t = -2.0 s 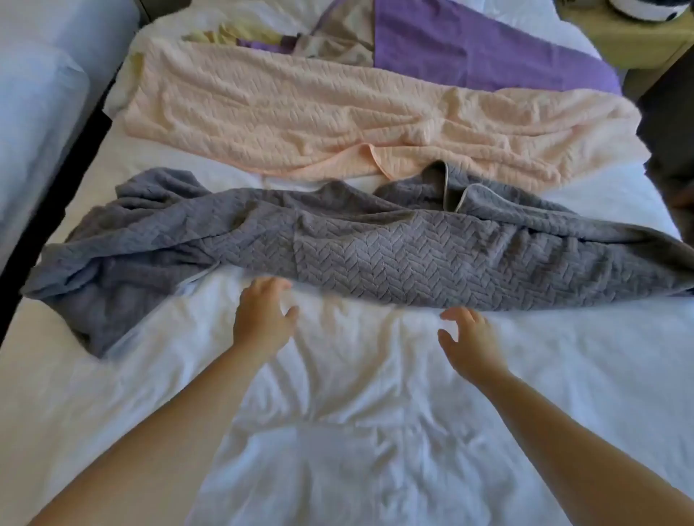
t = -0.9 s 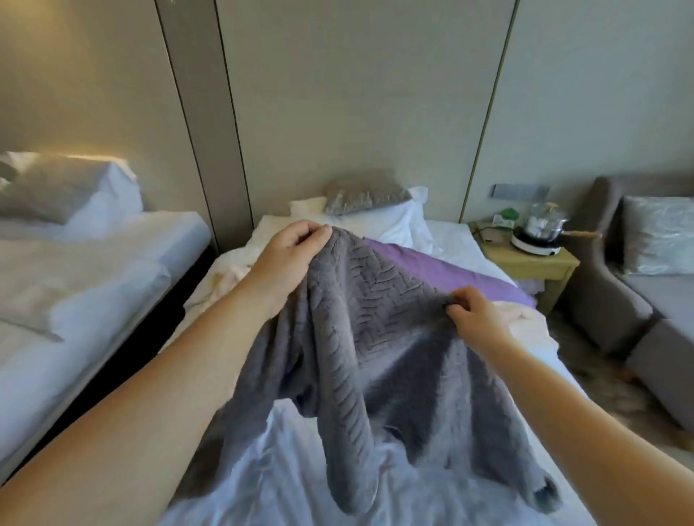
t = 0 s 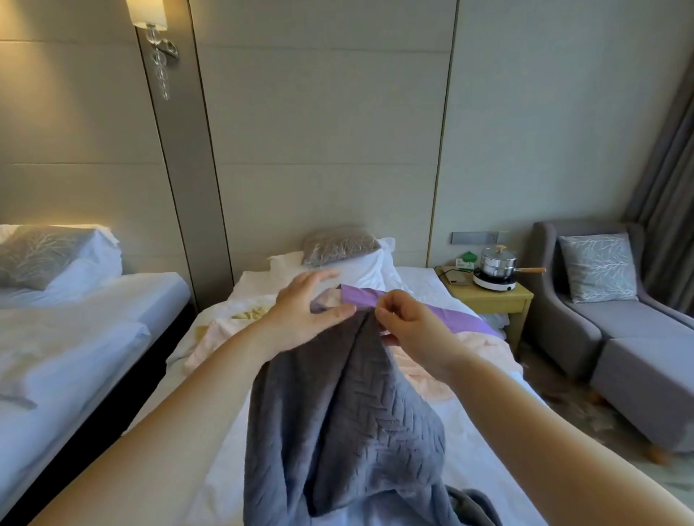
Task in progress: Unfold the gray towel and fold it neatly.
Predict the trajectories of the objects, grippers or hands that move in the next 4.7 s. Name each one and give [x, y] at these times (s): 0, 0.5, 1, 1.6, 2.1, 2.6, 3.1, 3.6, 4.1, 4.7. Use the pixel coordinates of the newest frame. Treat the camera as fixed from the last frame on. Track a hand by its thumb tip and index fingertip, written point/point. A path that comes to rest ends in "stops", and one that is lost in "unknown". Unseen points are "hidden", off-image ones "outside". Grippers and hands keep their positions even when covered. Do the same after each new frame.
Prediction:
gray herringbone towel: [342, 423] [378, 397] [359, 416] [373, 419] [356, 398] [375, 391] [397, 379] [349, 377] [369, 394] [351, 389]
left hand: [354, 302]/[342, 270] [363, 276]/[363, 268] [384, 335]/[379, 305] [397, 309]/[398, 298] [373, 241]/[382, 250] [360, 289]/[361, 271] [369, 253]/[352, 246] [338, 209]/[345, 195] [393, 281]/[379, 281] [350, 247]/[349, 249]
right hand: [376, 309]/[377, 317] [399, 382]/[402, 356] [381, 318]/[391, 304] [389, 324]/[394, 315] [380, 336]/[373, 324] [424, 294]/[412, 296] [434, 278]/[426, 278] [404, 331]/[390, 333] [400, 293]/[388, 291] [414, 333]/[407, 332]

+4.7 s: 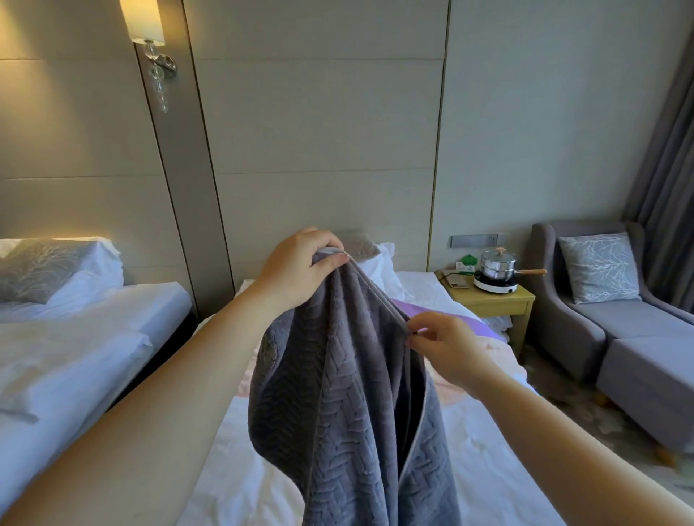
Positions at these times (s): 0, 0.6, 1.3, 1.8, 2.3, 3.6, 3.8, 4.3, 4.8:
gray herringbone towel: [347, 396] [382, 424] [355, 393] [368, 415] [363, 434] [376, 425] [381, 421] [367, 408] [355, 410]
left hand: [344, 254]/[342, 256] [393, 304]/[396, 311] [321, 276]/[324, 274] [373, 292]/[368, 303] [390, 328]/[387, 316] [394, 325]/[392, 309] [390, 306]/[388, 293] [377, 296]/[382, 287] [335, 280]/[354, 284]
right hand: [410, 338]/[403, 337] [395, 325]/[392, 315] [404, 296]/[395, 302] [404, 346]/[394, 343] [398, 319]/[387, 331] [405, 318]/[405, 312] [394, 315]/[396, 304] [392, 308]/[392, 304] [384, 320]/[389, 322]

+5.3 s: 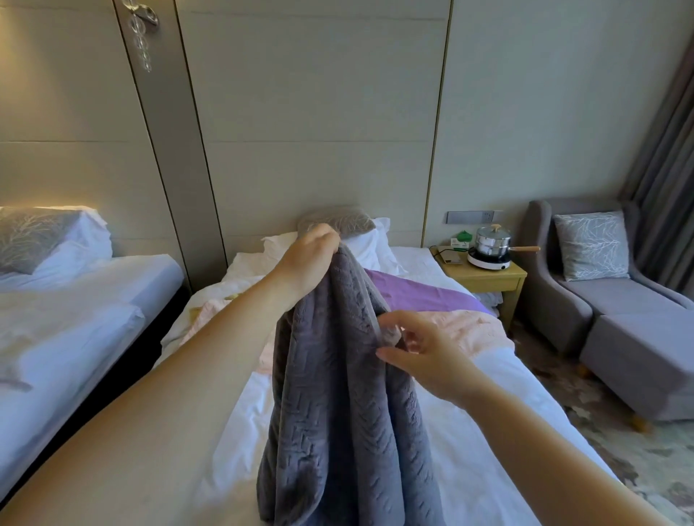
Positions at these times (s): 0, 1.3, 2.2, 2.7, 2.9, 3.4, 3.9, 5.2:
gray herringbone towel: [345, 396] [322, 371] [345, 384] [336, 374] [331, 378] [356, 423] [343, 405] [326, 386]
left hand: [332, 241]/[339, 248] [278, 207]/[288, 203] [356, 243]/[363, 238] [345, 234]/[353, 228] [317, 221]/[321, 221] [384, 321]/[395, 292] [367, 283]/[383, 282] [317, 247]/[334, 248]
right hand: [377, 350]/[371, 331] [357, 380]/[366, 376] [409, 333]/[389, 324] [364, 365]/[361, 352] [378, 386]/[378, 373] [387, 326]/[397, 328] [400, 352]/[403, 333] [382, 339]/[375, 346]

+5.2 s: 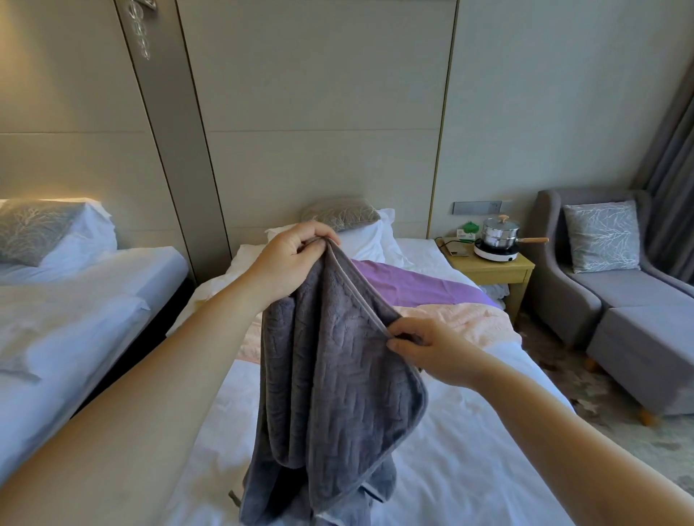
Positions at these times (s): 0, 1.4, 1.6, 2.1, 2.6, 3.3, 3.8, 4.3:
gray herringbone towel: [331, 385] [337, 466] [335, 429] [332, 260] [347, 280] [334, 491] [344, 518] outside
left hand: [321, 241]/[338, 242] [246, 390]/[243, 395] [253, 343]/[255, 346] [277, 175]/[281, 171] [259, 279]/[256, 265] outside outside outside
right hand: [388, 336]/[381, 344] [393, 386]/[393, 394] [394, 341]/[392, 349] [400, 180]/[393, 178] [439, 290]/[436, 284] outside outside outside

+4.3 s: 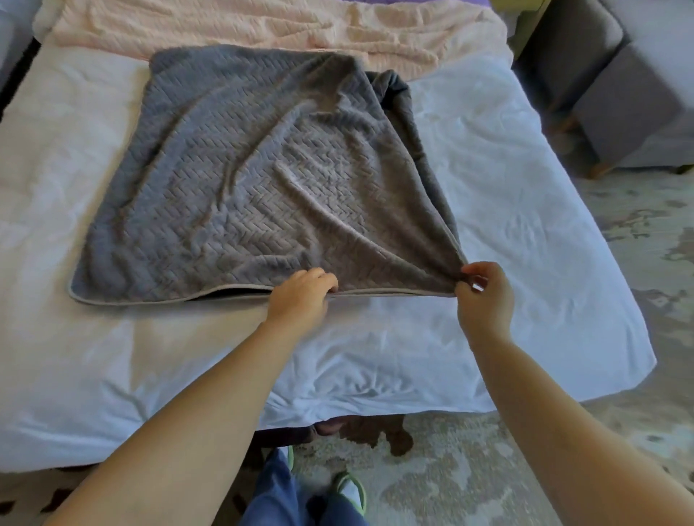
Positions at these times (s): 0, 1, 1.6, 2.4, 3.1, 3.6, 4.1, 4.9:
gray herringbone towel: [276, 184] [298, 201] [322, 168] [341, 124] [347, 137] [358, 142] [341, 158] [309, 189]
left hand: [320, 293]/[334, 285] [336, 205]/[336, 195] [354, 103]/[353, 91] [356, 46]/[349, 41] [374, 79]/[377, 68] [373, 74]/[372, 64] [403, 160]/[402, 143] [304, 271]/[307, 250]
right hand: [466, 288]/[464, 271] [432, 243]/[449, 239] [404, 115]/[405, 119] [452, 53]/[446, 38] [439, 69]/[441, 75] [443, 104]/[447, 109] [460, 200]/[465, 205] [414, 282]/[424, 272]

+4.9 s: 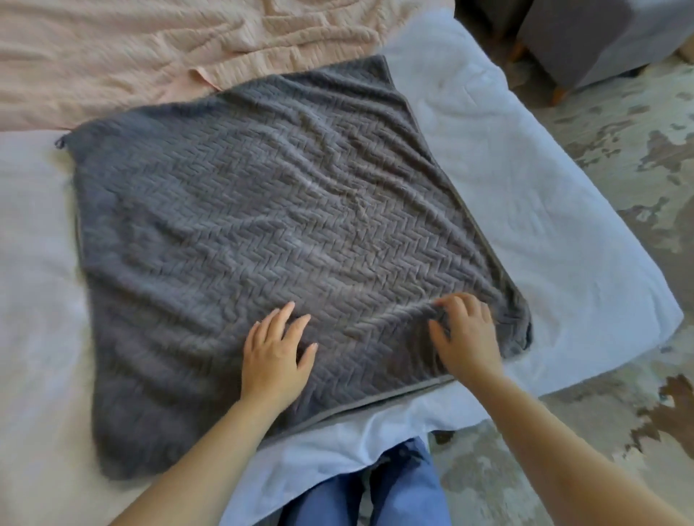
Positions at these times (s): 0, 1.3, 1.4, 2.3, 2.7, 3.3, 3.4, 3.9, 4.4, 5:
gray herringbone towel: [287, 249] [284, 300] [308, 291] [382, 255] [388, 252] [381, 248] [380, 239] [352, 175] [344, 162] [340, 143]
left hand: [313, 345]/[307, 317] [81, 423]/[77, 438] [160, 372]/[158, 364] [373, 395]/[391, 364] [360, 416]/[372, 392] [327, 241]/[314, 222] [317, 213]/[304, 196] [283, 103]/[272, 78] [265, 88]/[248, 92] [252, 66]/[241, 83]
right hand: [433, 320]/[440, 305] [306, 400]/[303, 399] [340, 364]/[337, 370] [517, 306]/[520, 308] [530, 325]/[538, 317] [454, 221]/[463, 213] [438, 196]/[449, 190] [378, 119]/[359, 93] [384, 75]/[386, 78] [371, 42]/[380, 50]

